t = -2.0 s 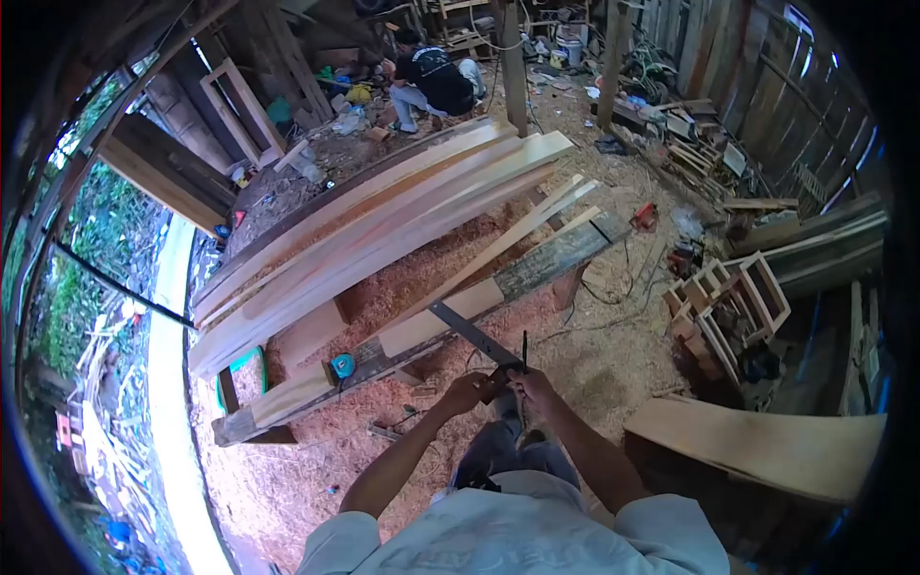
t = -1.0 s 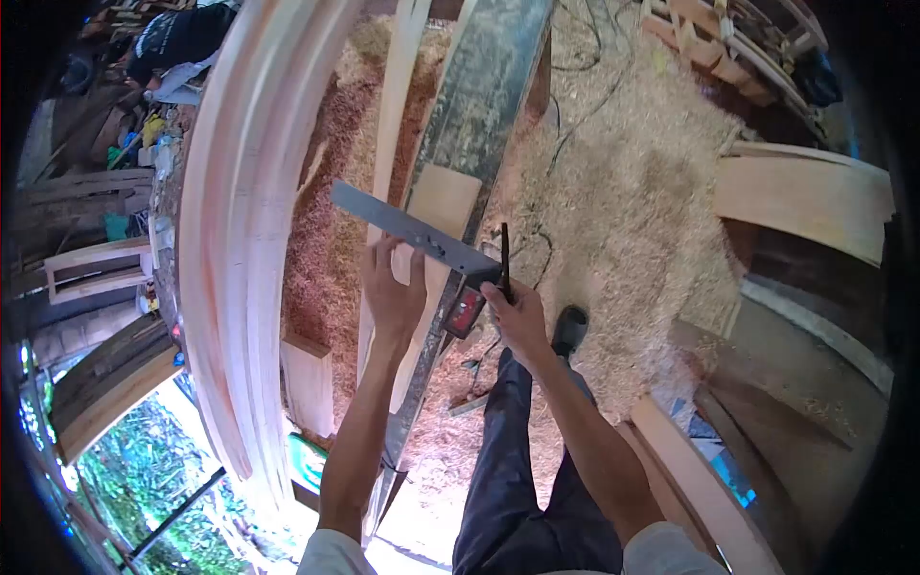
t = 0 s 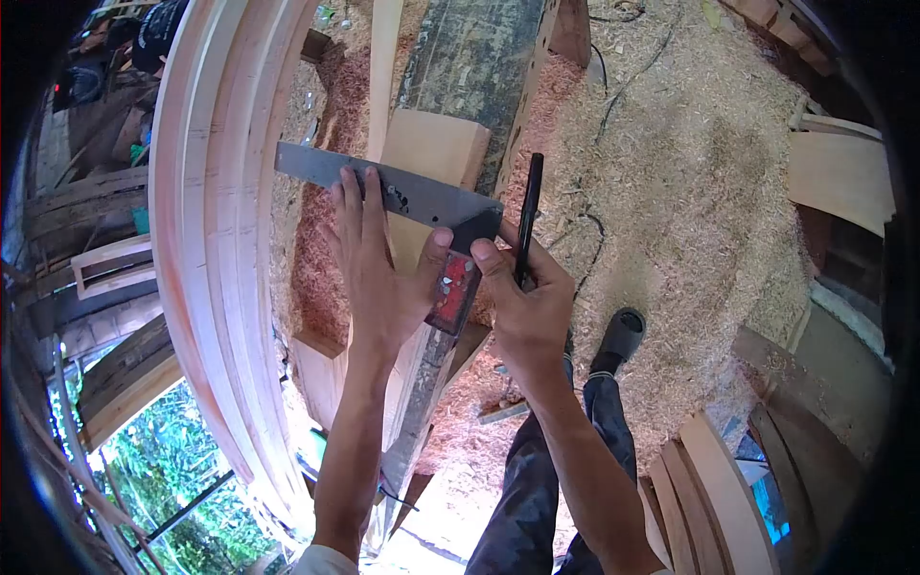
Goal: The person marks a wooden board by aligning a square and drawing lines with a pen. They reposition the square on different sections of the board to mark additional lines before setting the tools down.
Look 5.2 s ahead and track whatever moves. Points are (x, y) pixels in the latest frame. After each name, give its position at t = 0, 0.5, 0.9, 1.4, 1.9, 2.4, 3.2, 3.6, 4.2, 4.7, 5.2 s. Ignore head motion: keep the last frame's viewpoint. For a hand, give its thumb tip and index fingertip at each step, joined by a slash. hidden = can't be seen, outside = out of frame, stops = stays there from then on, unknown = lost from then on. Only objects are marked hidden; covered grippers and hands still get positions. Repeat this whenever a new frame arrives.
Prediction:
steel try square with red and black handle: (402, 194) (402, 190) (402, 190) (395, 191) (390, 187) (385, 182) (369, 187) (373, 189) (380, 189) (383, 189) (396, 188)
black pen: (529, 217) (531, 215) (532, 219) (510, 253) (520, 246) (498, 253) (403, 79) (404, 87) (480, 118) (447, 110) (558, 247)
right hand: (478, 243)/(483, 226) (478, 238)/(483, 222) (483, 240)/(482, 224) (451, 298)/(463, 279) (466, 293)/(485, 273) (467, 283)/(479, 283) (368, 139)/(379, 134) (373, 139)/(383, 140) (440, 172)/(427, 164) (404, 161)/(400, 154) (491, 216)/(484, 212)

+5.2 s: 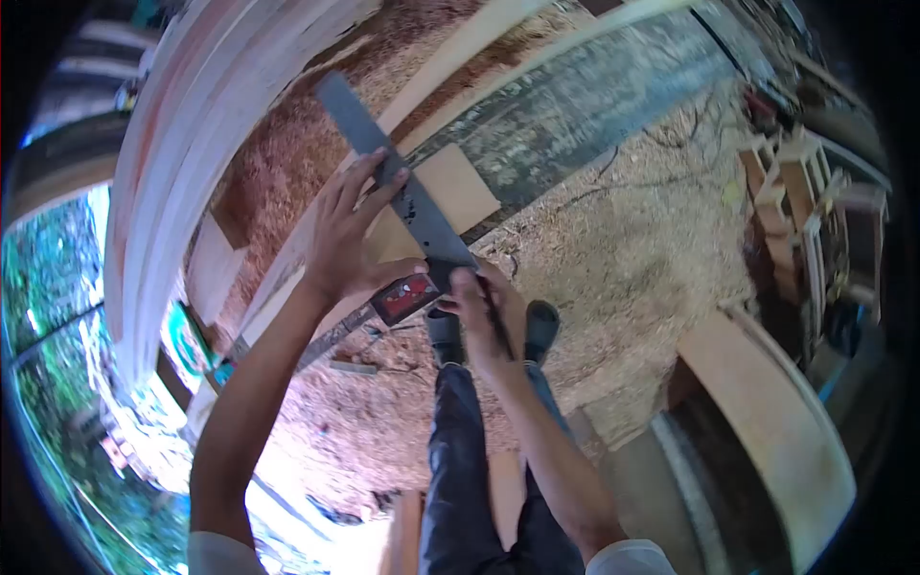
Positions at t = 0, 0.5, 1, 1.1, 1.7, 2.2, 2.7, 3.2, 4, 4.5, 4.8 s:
steel try square with red and black handle: (413, 203) (537, 180) (499, 162) (497, 160) (492, 159) (400, 200) (394, 197) (394, 184) (402, 186) stops
black pen: (494, 319) (589, 332) (562, 330) (561, 324) (560, 320) (483, 336) (480, 323) (471, 314) (468, 307) (462, 305) (464, 299)
short pale wooden board: (359, 252) (356, 261) (346, 257) (343, 256) (345, 261) (348, 259) (335, 266) (339, 253) (359, 249) (365, 252) (369, 256)
left hand: (422, 266)/(404, 174) (419, 266)/(391, 203) (390, 265)/(385, 202) (387, 263)/(378, 203) (382, 240)/(372, 189) (369, 223)/(355, 186) (424, 235)/(381, 166) (389, 198)/(373, 172) (388, 178)/(395, 177) stops
right hand: (466, 272)/(461, 261) (564, 274)/(564, 265) (531, 270)/(532, 260) (525, 266)/(528, 257) (525, 265)/(525, 260) (438, 284)/(446, 273) (438, 275)/(456, 260) (445, 263)/(458, 243) (451, 265)/(474, 262) (453, 262)/(467, 261) (454, 251)/(467, 255)

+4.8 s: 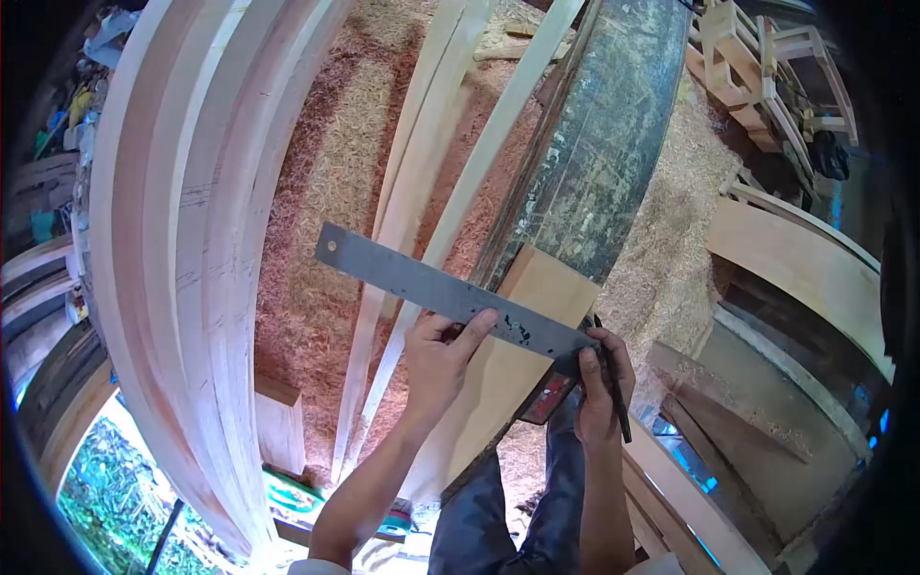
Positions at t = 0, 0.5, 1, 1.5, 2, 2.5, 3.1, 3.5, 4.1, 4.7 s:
steel try square with red and black handle: (499, 318) (503, 319) (498, 317) (475, 309) (465, 307) (481, 306) (482, 297) (489, 302) stops
black pen: (614, 379) (619, 382) (616, 375) (608, 342) (579, 359) (578, 358) (588, 337) stops
left hand: (486, 315)/(485, 312) (454, 311)/(436, 314) (534, 340)/(495, 316) (526, 339)/(492, 319) (518, 340)/(493, 316) (564, 402)/(532, 358) (555, 403)/(530, 360) (555, 402)/(534, 366) (562, 405)/(538, 370) (557, 402)/(534, 357)
right hand: (588, 349)/(584, 335) (586, 346)/(591, 329) (589, 341)/(585, 320) (586, 349)/(571, 307) (569, 391)/(539, 336) (572, 381)/(541, 334) (591, 340)/(544, 340) (590, 341)/(544, 344) (583, 349)/(548, 349) (595, 337)/(549, 341)

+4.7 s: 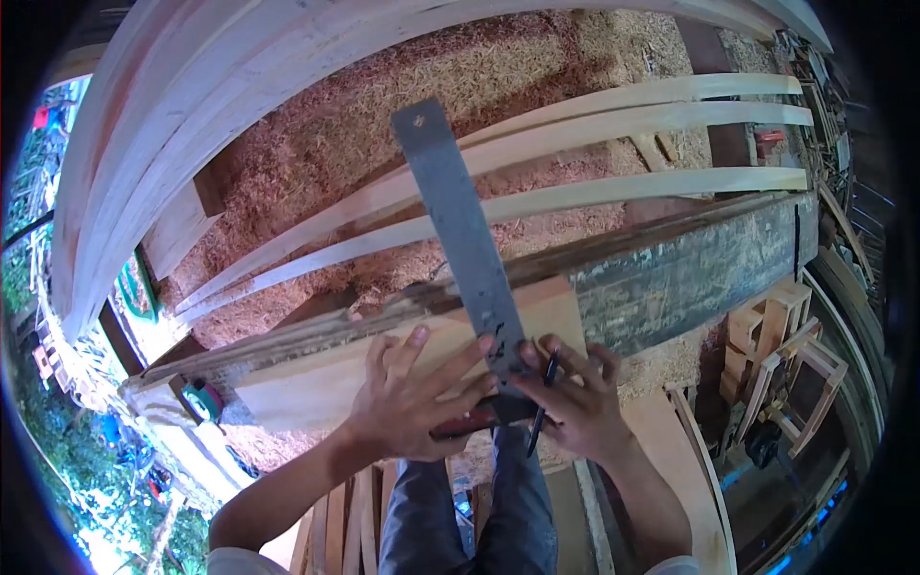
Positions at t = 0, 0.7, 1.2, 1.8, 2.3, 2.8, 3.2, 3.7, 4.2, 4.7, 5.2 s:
steel try square with red and black handle: (489, 303) (492, 313) (496, 316) (493, 322) (489, 344) (494, 312) (509, 312) (621, 315) (635, 320) (584, 326) (520, 332)
black pen: (542, 402) (622, 353) (610, 346) (606, 415) (590, 432) (617, 444) (549, 427) (613, 445) (650, 444) (621, 457) (574, 447)
short pale wooden board: (408, 367) (408, 367) (408, 367) (408, 367) (408, 367) (408, 367) (397, 368) (399, 375) (413, 372) (388, 356) (417, 382)
left hand: (461, 433)/(484, 383) (461, 433)/(491, 384) (457, 433)/(491, 381) (454, 425)/(489, 378) (456, 434)/(484, 381) (458, 420)/(486, 373) (453, 414)/(419, 348) (446, 408)/(410, 386) (445, 431)/(438, 360) (439, 415)/(439, 343) (505, 416)/(520, 358)
right hand: (538, 409)/(513, 383) (573, 341)/(563, 322) (552, 335)/(550, 322) (562, 401)/(567, 392) (581, 408)/(573, 396) (610, 418)/(610, 396) (505, 403)/(536, 383) (594, 417)/(608, 385) (624, 422)/(635, 392) (591, 439)/(595, 395) (543, 432)/(546, 384)

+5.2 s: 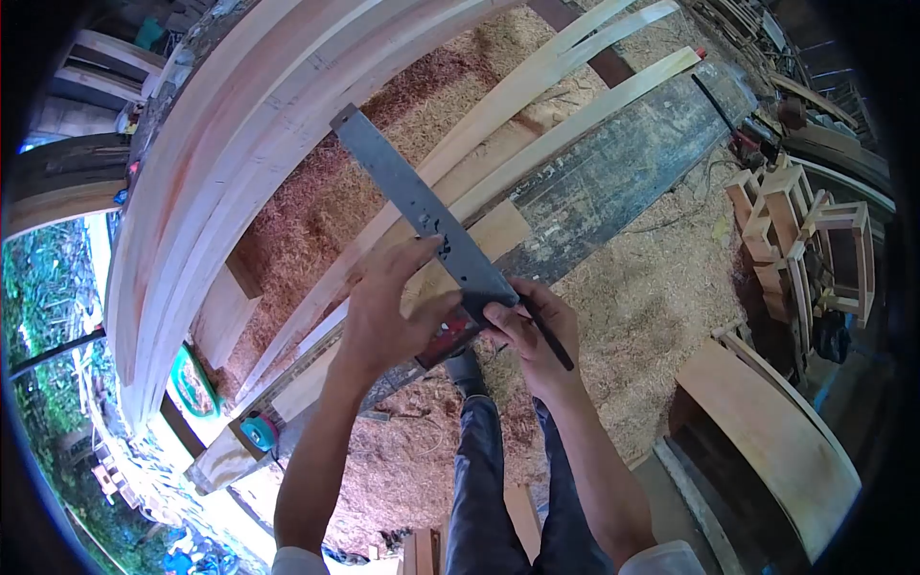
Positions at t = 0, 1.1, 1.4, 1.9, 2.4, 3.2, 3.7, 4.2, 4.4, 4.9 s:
steel try square with red and black handle: (433, 227) (432, 223) (436, 223) (433, 220) (434, 218) (431, 216) (421, 206) stops
black pen: (543, 329) (546, 336) (549, 334) (550, 334) (549, 332) (554, 319) (550, 210) stops
left hand: (453, 299)/(435, 239) (464, 336)/(452, 246) (465, 333)/(453, 243) (463, 331)/(453, 243) (462, 331)/(452, 245) stops
right hand: (491, 306)/(496, 284) (484, 299)/(485, 278) (485, 298)/(485, 278) (489, 295)/(487, 275) (489, 291)/(486, 272) (493, 293)/(490, 271) (491, 222)/(501, 217) stops

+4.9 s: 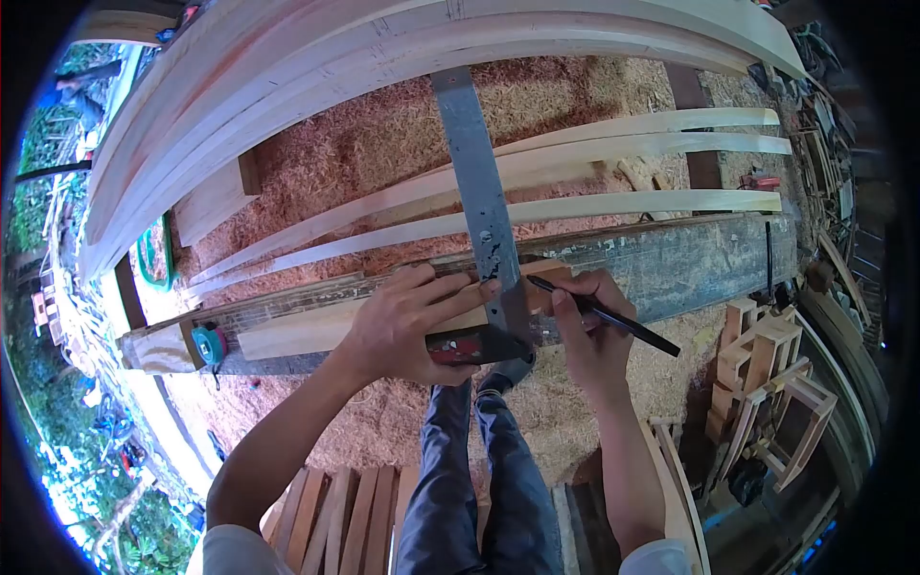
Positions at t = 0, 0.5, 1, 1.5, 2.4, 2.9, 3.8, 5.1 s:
steel try square with red and black handle: (490, 230) (491, 234) (493, 240) (495, 244) (583, 276) (596, 270) (562, 289) (524, 295)
black pen: (604, 315) (600, 339) (598, 365) (588, 367) (625, 407) (634, 408) (582, 436) (541, 444)
short pale wooden board: (401, 315) (403, 317) (413, 320) (412, 323) (421, 346) (387, 331) (380, 342) (376, 351)
left hand: (466, 364)/(495, 288) (465, 364)/(493, 289) (461, 364)/(492, 290) (466, 363)/(498, 290) (478, 372)/(485, 333) (464, 341)/(458, 289) (337, 379)/(320, 354) (344, 381)/(330, 340)
right hand: (556, 294)/(558, 289) (553, 314)/(558, 309) (560, 341)/(566, 334) (555, 336)/(560, 327) (606, 367)/(592, 359) (608, 367)/(600, 356) (559, 394)/(553, 384) (520, 407)/(520, 393)

